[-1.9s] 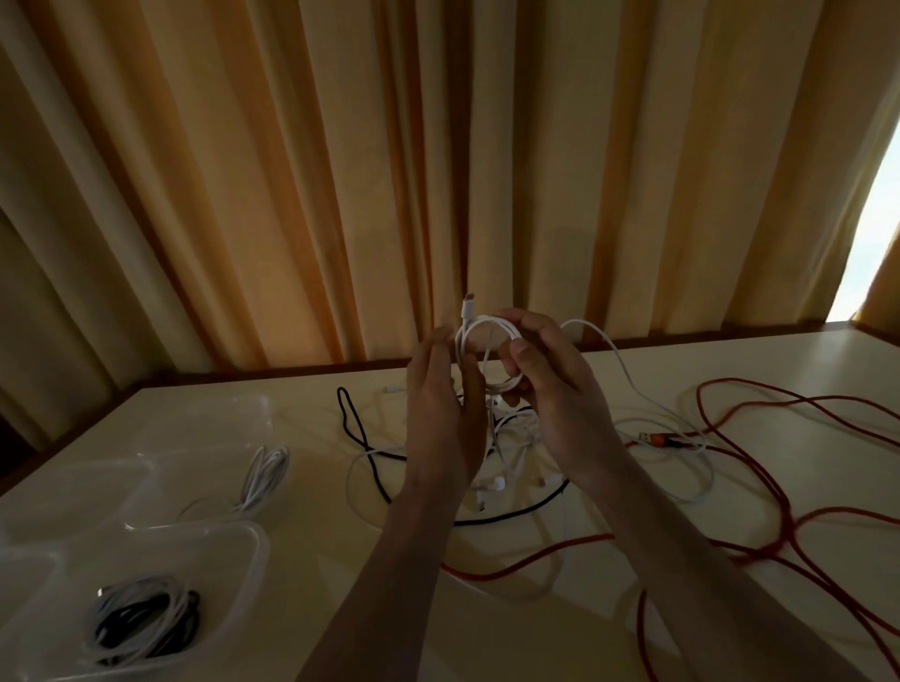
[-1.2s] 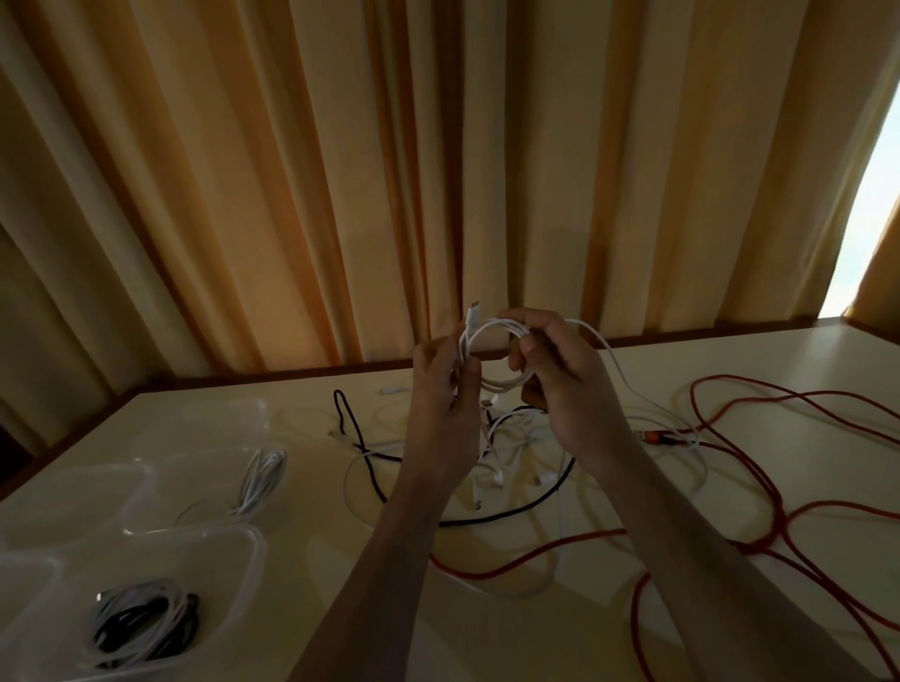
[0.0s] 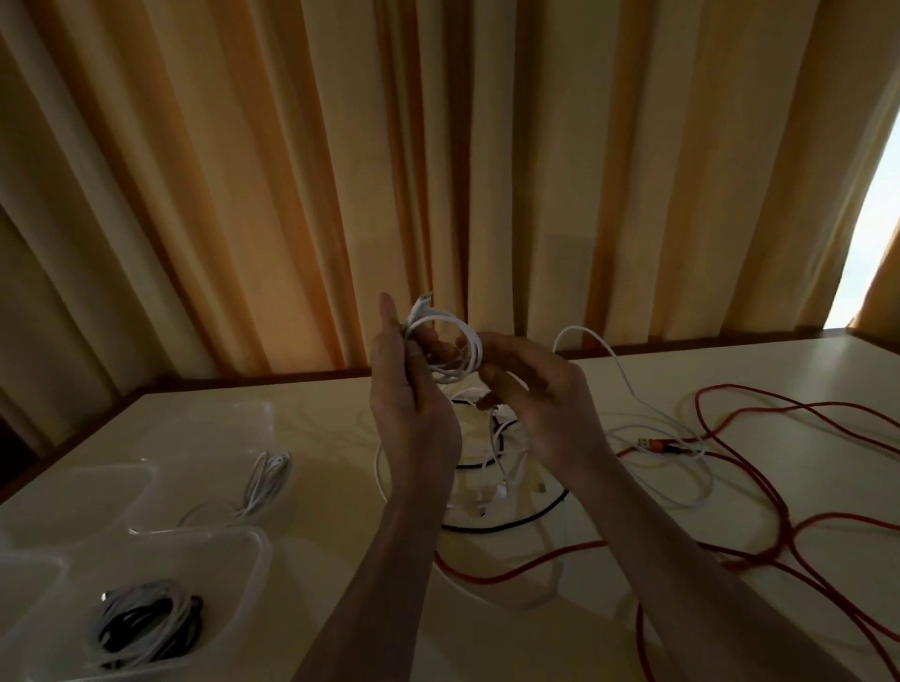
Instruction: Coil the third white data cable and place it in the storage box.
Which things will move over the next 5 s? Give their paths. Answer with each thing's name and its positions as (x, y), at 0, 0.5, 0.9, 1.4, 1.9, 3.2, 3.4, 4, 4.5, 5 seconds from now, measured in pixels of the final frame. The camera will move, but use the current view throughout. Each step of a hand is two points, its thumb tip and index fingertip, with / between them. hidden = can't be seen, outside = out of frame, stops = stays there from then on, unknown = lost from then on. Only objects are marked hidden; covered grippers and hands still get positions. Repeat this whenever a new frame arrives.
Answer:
white data cable: (446, 346) (434, 347) (390, 339) (341, 314) (350, 362) (486, 363) (494, 363) (517, 402) (520, 410) (538, 455)
left hand: (407, 345)/(381, 300) (416, 353)/(420, 326) (358, 331)/(358, 302) (311, 321)/(296, 285) (315, 368)/(307, 335) (431, 362)/(433, 278) (457, 373)/(459, 262) (474, 411)/(497, 283) (468, 411)/(498, 334) (478, 457)/(512, 407)
right hand: (489, 368)/(477, 334) (471, 393)/(470, 390) (451, 376)/(450, 380) (421, 323)/(414, 326) (435, 390)/(431, 403) (525, 366)/(516, 385) (522, 357)/(539, 352) (501, 375)/(498, 398) (499, 383)/(484, 392) (575, 343)/(563, 334)

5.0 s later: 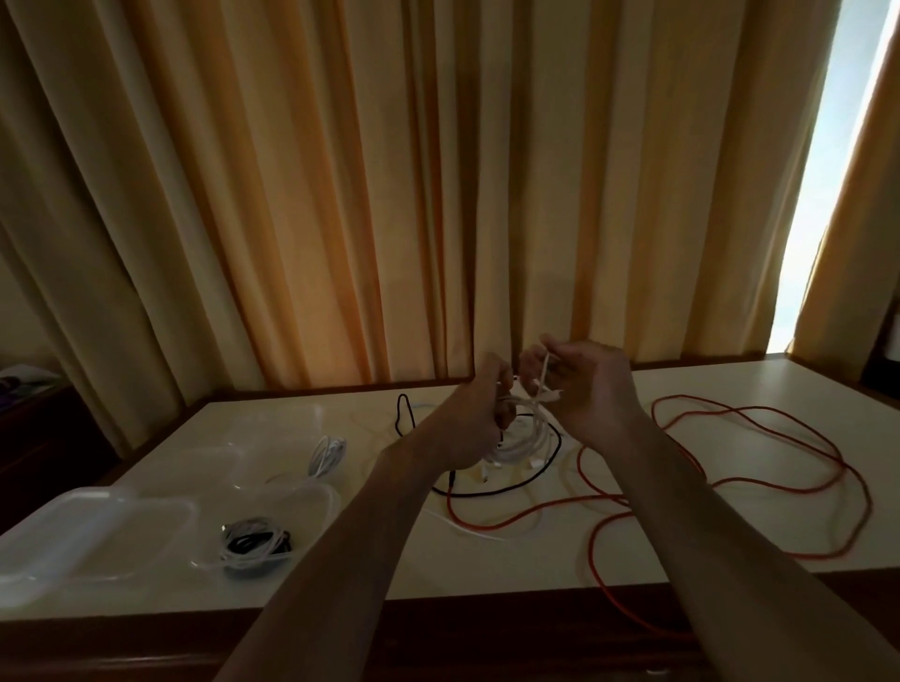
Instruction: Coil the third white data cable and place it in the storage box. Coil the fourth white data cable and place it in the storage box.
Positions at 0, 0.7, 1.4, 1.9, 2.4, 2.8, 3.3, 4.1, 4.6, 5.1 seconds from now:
white data cable: (522, 425) (500, 427) (510, 417) (491, 399) (363, 425) (269, 444) (292, 463) stops
white data cable: (651, 423) (651, 423) (651, 423) (651, 423) (651, 423) (651, 423) (651, 423) (651, 423) (651, 423) (583, 368)
left hand: (483, 428)/(505, 393) (489, 399)/(488, 353) (475, 405)/(495, 394) (442, 405)/(463, 416) (338, 423)/(344, 417) (247, 428)/(250, 425) (257, 455)/(259, 450) (270, 450)/(276, 442) (423, 430)/(434, 415) (531, 417)/(543, 407)
right hand: (544, 352)/(538, 347) (515, 412)/(504, 400) (498, 403)/(503, 391) (484, 378)/(486, 370) (359, 400)/(367, 396) (307, 437)/(318, 424) (323, 456)/(325, 457) (322, 450)/(313, 443) (451, 423)/(436, 421) (580, 410)/(572, 393)

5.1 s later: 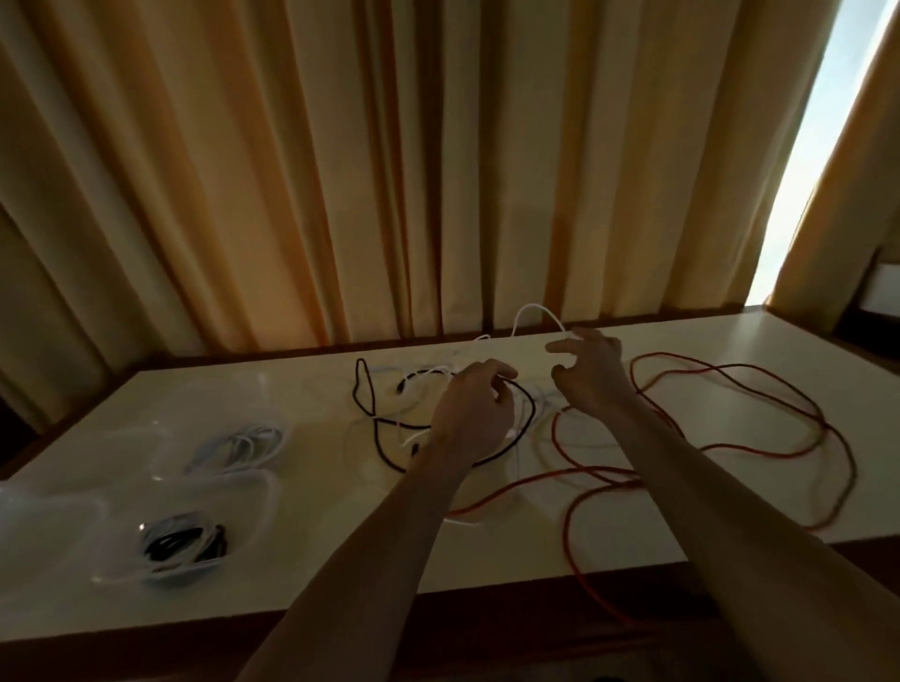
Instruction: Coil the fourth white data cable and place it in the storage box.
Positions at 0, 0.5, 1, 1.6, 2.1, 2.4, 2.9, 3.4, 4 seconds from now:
white data cable: (562, 330) (515, 309) (529, 318) (472, 289) (495, 263) (495, 276) (483, 279) (486, 298) (517, 280)
left hand: (502, 385)/(516, 374) (511, 345)/(460, 271) (520, 317)/(533, 317) (474, 255)/(494, 278) (460, 258)/(464, 241) (482, 286)/(482, 282) (515, 329)/(498, 323) (413, 319)/(415, 321) (434, 348)/(386, 335)
right hand: (556, 374)/(547, 355) (535, 302)/(530, 305) (507, 257)/(500, 258) (500, 346)/(500, 337) (547, 254)/(537, 263) (537, 278)/(529, 292) (532, 270)/(518, 277) (585, 283)/(567, 295) (602, 241)/(589, 228)

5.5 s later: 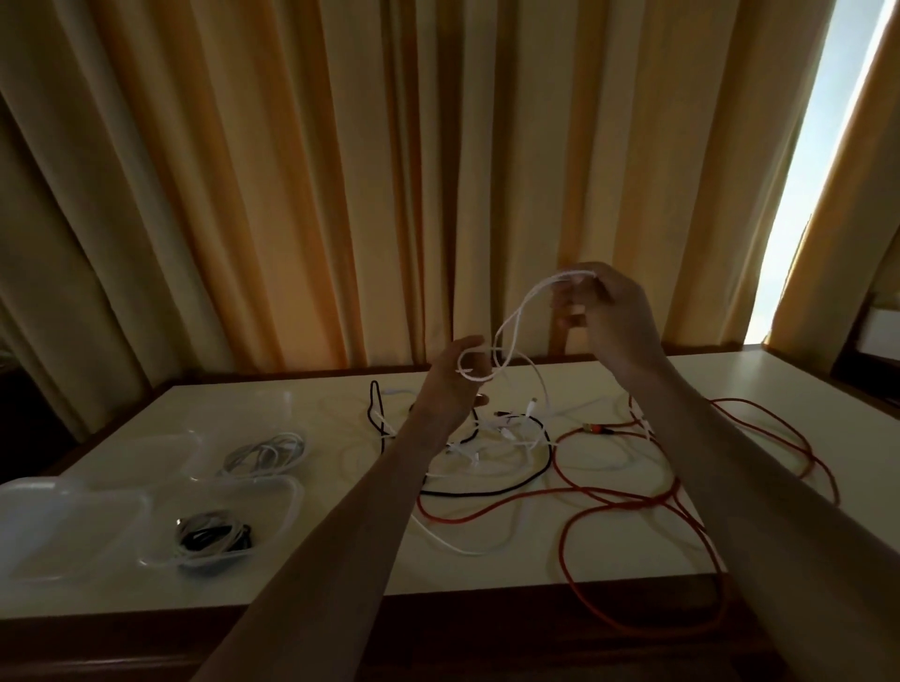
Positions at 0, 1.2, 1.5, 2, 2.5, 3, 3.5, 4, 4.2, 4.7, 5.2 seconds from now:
white data cable: (512, 330) (539, 296) (542, 294) (513, 344) (490, 345) (423, 319) (391, 332) (431, 403) (481, 396) (480, 367) (493, 372)
left hand: (488, 362)/(482, 343) (468, 312)/(472, 298) (477, 286)/(485, 274) (470, 291)/(485, 287) (453, 272)/(475, 281) (494, 299)/(485, 268) (484, 277)/(499, 289) (481, 363)/(511, 361) (478, 361)/(493, 357) (437, 333)/(455, 316) (496, 364)/(512, 363)
right hand: (578, 278)/(555, 281) (584, 285)/(562, 287) (554, 294)/(549, 289) (550, 312)/(541, 305) (557, 250)/(537, 250) (501, 257)/(489, 229) (522, 329)/(516, 333) (517, 371)/(517, 357) (528, 347)/(524, 330) (539, 353)/(540, 362) (548, 371)/(535, 374)

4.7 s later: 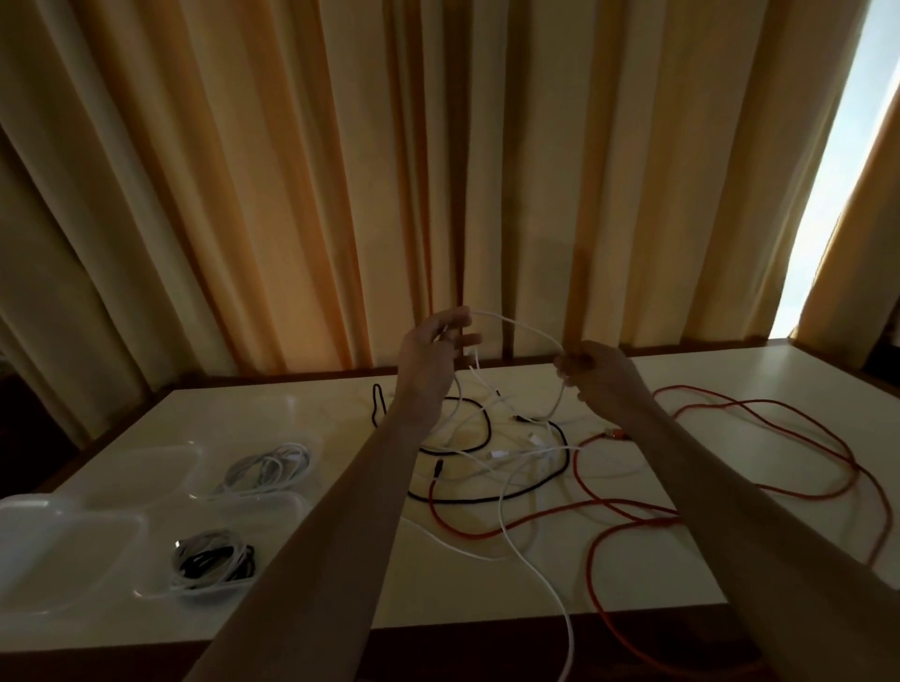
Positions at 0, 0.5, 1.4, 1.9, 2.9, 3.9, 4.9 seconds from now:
white data cable: (495, 373) (511, 381) (498, 437) (482, 448) (496, 442) (492, 397) (482, 378)
left hand: (448, 336)/(468, 318) (517, 375)/(533, 372) (473, 363)/(495, 391) (483, 370)/(502, 400) (493, 368)/(477, 410) (454, 373)/(481, 378) (465, 373)/(478, 375)
right hand: (558, 356)/(559, 366) (571, 378)/(557, 381) (522, 377)/(517, 337) (531, 365)/(531, 361) (507, 387)/(495, 372) (525, 403)/(517, 404) (504, 397)/(489, 401)

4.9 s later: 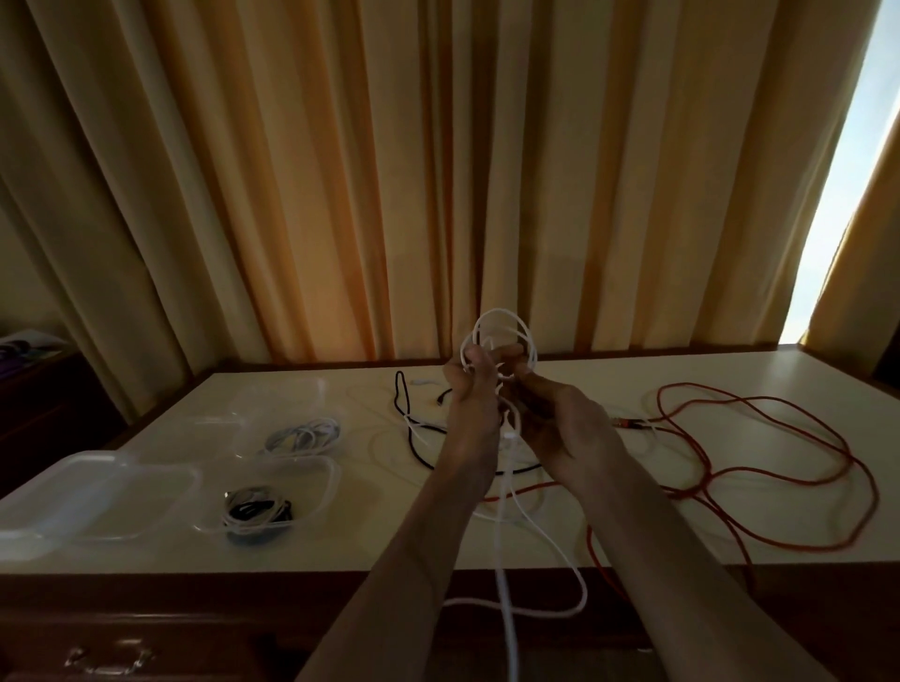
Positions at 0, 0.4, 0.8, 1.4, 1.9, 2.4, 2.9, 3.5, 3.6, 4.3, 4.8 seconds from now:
white data cable: (498, 354) (492, 355) (482, 354) (472, 353) (510, 373) (499, 376) (492, 382) (497, 389) (500, 390) (508, 367) (458, 342)
left hand: (483, 347)/(494, 353) (487, 360)/(506, 355) (462, 347)/(481, 353) (442, 356)/(450, 348) (505, 377)/(508, 376) (486, 396)/(497, 389) (482, 387)/(495, 383) (497, 388)/(510, 381) (493, 385)/(510, 375) (484, 347)/(517, 367) (427, 316)/(443, 321)
right hand: (516, 372)/(503, 376) (496, 377)/(486, 383) (487, 394)/(473, 415) (491, 416)/(486, 438) (517, 354)/(508, 375) (513, 346)/(510, 364) (518, 367)/(503, 339) (532, 388)/(508, 345) (533, 384)/(506, 339) (532, 344)/(527, 325) (460, 465)/(446, 451)

